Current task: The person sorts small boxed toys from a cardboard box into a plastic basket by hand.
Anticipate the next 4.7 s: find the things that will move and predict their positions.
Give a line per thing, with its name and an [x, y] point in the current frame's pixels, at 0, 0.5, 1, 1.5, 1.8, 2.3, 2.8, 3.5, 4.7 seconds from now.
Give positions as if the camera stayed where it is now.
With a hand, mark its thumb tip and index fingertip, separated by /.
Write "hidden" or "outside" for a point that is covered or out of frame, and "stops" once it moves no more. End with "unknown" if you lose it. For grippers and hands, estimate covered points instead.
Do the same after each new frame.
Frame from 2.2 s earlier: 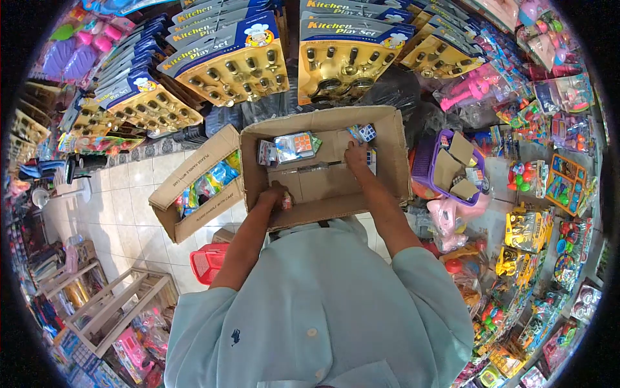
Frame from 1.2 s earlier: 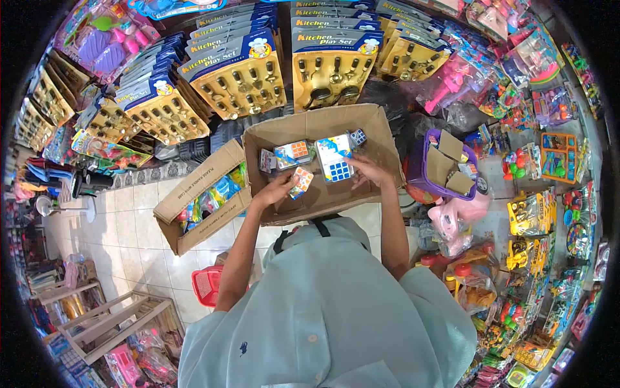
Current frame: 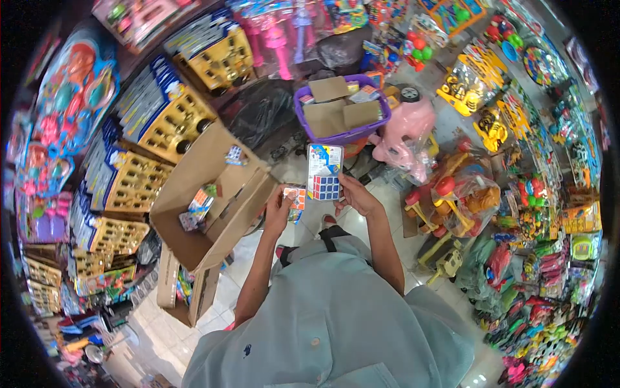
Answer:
large carded puzzle cube with blue face: [325, 173] [368, 161] [365, 136] [348, 103] [340, 98] [340, 98] [339, 93] stops
small wrapped puzzle cube, orange and yellow faces: [294, 201] [343, 173] [341, 148] [326, 107] [327, 110] [324, 108] [334, 114] stops
left hand: [293, 193]/[294, 190] [342, 166]/[343, 165] [340, 138]/[341, 141] [325, 100]/[324, 105] [326, 103]/[318, 105] [330, 108]/[318, 105] [333, 119]/[328, 110] [333, 119]/[329, 110] [304, 209]/[303, 206]
right hand: [341, 174]/[328, 185] [385, 161]/[372, 170] [372, 139]/[368, 138] [353, 100]/[356, 98] [345, 98]/[351, 92] [344, 100]/[348, 101] [349, 100]/[352, 94] [347, 105]/[349, 94] [317, 204]/[314, 199]

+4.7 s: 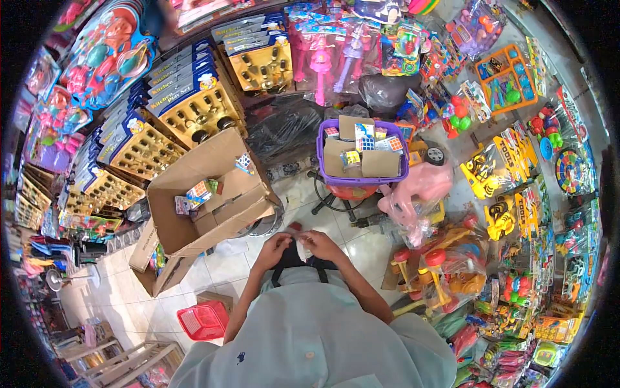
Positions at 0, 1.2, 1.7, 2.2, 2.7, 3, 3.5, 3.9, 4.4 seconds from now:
large carded puzzle cube, orange and red faces: [199, 193] [199, 193] [196, 196] [203, 197] [206, 189] [200, 195] [199, 199] [204, 200] [231, 186]
red-faced puzzle cube in white packet: [182, 206] [182, 206] [182, 206] [187, 202] [182, 203] [169, 196] [175, 193] [172, 190] [192, 188]
left hand: [288, 241]/[289, 237] [177, 222]/[183, 218] [190, 206]/[179, 206] [192, 207]/[183, 205] [183, 203]/[179, 203] [170, 197]/[167, 192] [179, 200]/[180, 197] [179, 201]/[181, 195] [192, 193]/[195, 183]
right hand: [302, 240]/[301, 234] [182, 204]/[183, 199] [192, 194]/[188, 181] [206, 195]/[197, 186] [203, 193]/[199, 178] [194, 197]/[190, 183] [183, 213]/[189, 195] [190, 212]/[195, 191] [232, 182]/[235, 177]

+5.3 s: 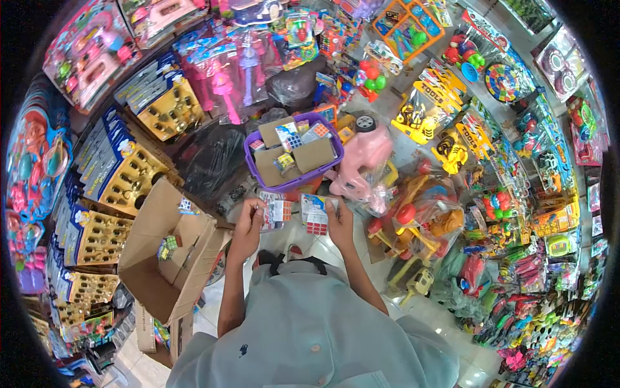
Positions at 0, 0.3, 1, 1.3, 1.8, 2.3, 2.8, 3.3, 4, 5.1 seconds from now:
large carded puzzle cube, orange and red faces: [315, 214] [318, 213] [316, 137] [308, 119] [308, 133] stops
red-faced puzzle cube in white packet: [275, 210] [288, 215] [272, 139] [274, 144] [278, 150] stops
left hand: [260, 210]/[263, 209] [275, 210]/[274, 209] [277, 151]/[283, 144] [278, 156]/[286, 153] [290, 165]/[292, 158] [273, 158]/[273, 152] [275, 162]/[275, 154] [278, 168]/[277, 154] [275, 247]/[277, 246] [247, 318]/[250, 315]
right hand: [327, 202]/[325, 200] [330, 199]/[329, 201] [324, 131]/[322, 130] [319, 129]/[308, 120] [317, 148]/[313, 138] [315, 148]/[314, 133] [321, 147]/[316, 134] [326, 150]/[316, 134] [318, 231]/[320, 229] [286, 257]/[286, 253]

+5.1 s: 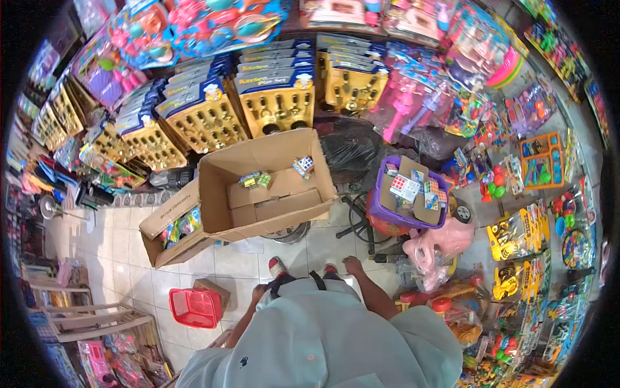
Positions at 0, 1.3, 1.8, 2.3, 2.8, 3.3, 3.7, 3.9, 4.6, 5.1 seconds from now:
small wrapped puzzle cube, green and yellow faces: [249, 179] [249, 179] [251, 183] [251, 186] [248, 171] [243, 178] [249, 204] [264, 226] [345, 242] [381, 245]
small black puzzle cube, yellow and orange faces: [263, 179] [263, 179] [267, 186] [272, 187] [271, 179] [265, 180] [266, 217] [279, 238] [378, 271] [400, 274]
left hand: [266, 286]/[269, 285] [235, 189]/[238, 186] [248, 196]/[243, 183] [254, 196]/[246, 188] [249, 177]/[243, 170] [234, 181]/[237, 177] [239, 200]/[250, 194] [259, 216]/[267, 213] [350, 235]/[351, 232] [385, 236]/[381, 234]
right hand: [340, 266]/[342, 264] [247, 162]/[248, 167] [264, 191]/[267, 179] [269, 190]/[278, 178] [265, 179]/[276, 173] [260, 178]/[267, 175] [262, 213]/[273, 201] [275, 234]/[287, 223] [378, 270]/[387, 262] [403, 271]/[406, 266]

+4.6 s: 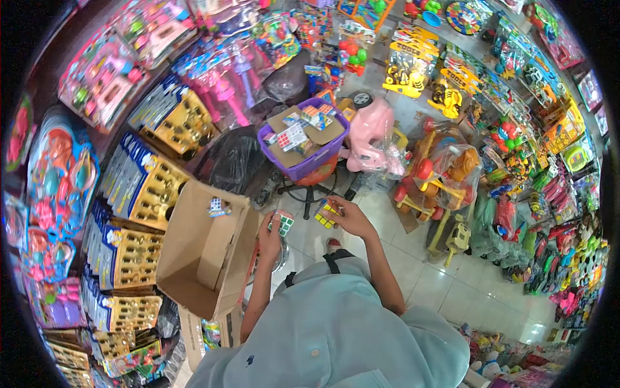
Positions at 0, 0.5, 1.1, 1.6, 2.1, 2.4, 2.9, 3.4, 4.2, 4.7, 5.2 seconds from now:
small wrapped puzzle cube, green and yellow faces: [283, 224] [314, 192] [289, 149] [296, 149] [299, 152] stops
small black puzzle cube, yellow and orange faces: [327, 213] [353, 193] [323, 143] [308, 143] [309, 148] [315, 144] stops
left hand: [277, 216]/[279, 213] [304, 185]/[304, 187] [296, 155]/[287, 145] [302, 155]/[293, 144] [304, 154]/[292, 147] [292, 151]/[284, 144] [300, 150]/[278, 131] [299, 151]/[278, 134] [303, 199]/[297, 192] [288, 215]/[283, 207] [213, 230]/[210, 222]
right hand: [323, 213]/[326, 199] [350, 189]/[351, 183] [320, 143]/[322, 136] [307, 148]/[308, 136] [307, 152]/[310, 138] [309, 134]/[309, 123] [307, 120]/[305, 104] [307, 122]/[306, 105] [319, 184]/[316, 177] [300, 203]/[296, 200] [223, 213]/[225, 214]

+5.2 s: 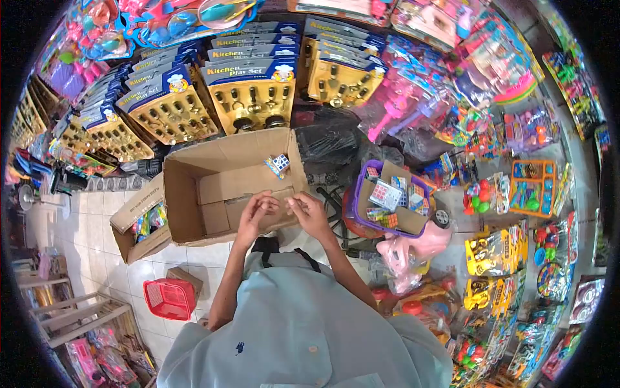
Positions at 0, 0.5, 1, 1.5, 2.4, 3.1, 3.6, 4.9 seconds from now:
small wrapped puzzle cube with blue face: [279, 165] [279, 165] [275, 166] [276, 175] [291, 192] [382, 256] [390, 263] [406, 208]
small wrapped puzzle cube with orange face: hidden hidden hidden hidden [270, 181] [362, 244] [377, 255] [388, 205]
left hand: [268, 205]/[272, 193] [255, 164]/[262, 166] [253, 173]/[260, 175] [252, 179]/[257, 182] [270, 174]/[278, 174] [364, 237]/[359, 238] [381, 257]/[377, 248] [383, 213]/[385, 191]
right hand: [290, 202]/[290, 200] [263, 164]/[274, 146] [271, 178]/[278, 162] [270, 183]/[279, 176] [290, 184]/[291, 179] [373, 267]/[386, 245] [389, 269]/[393, 258] [404, 213]/[411, 203]

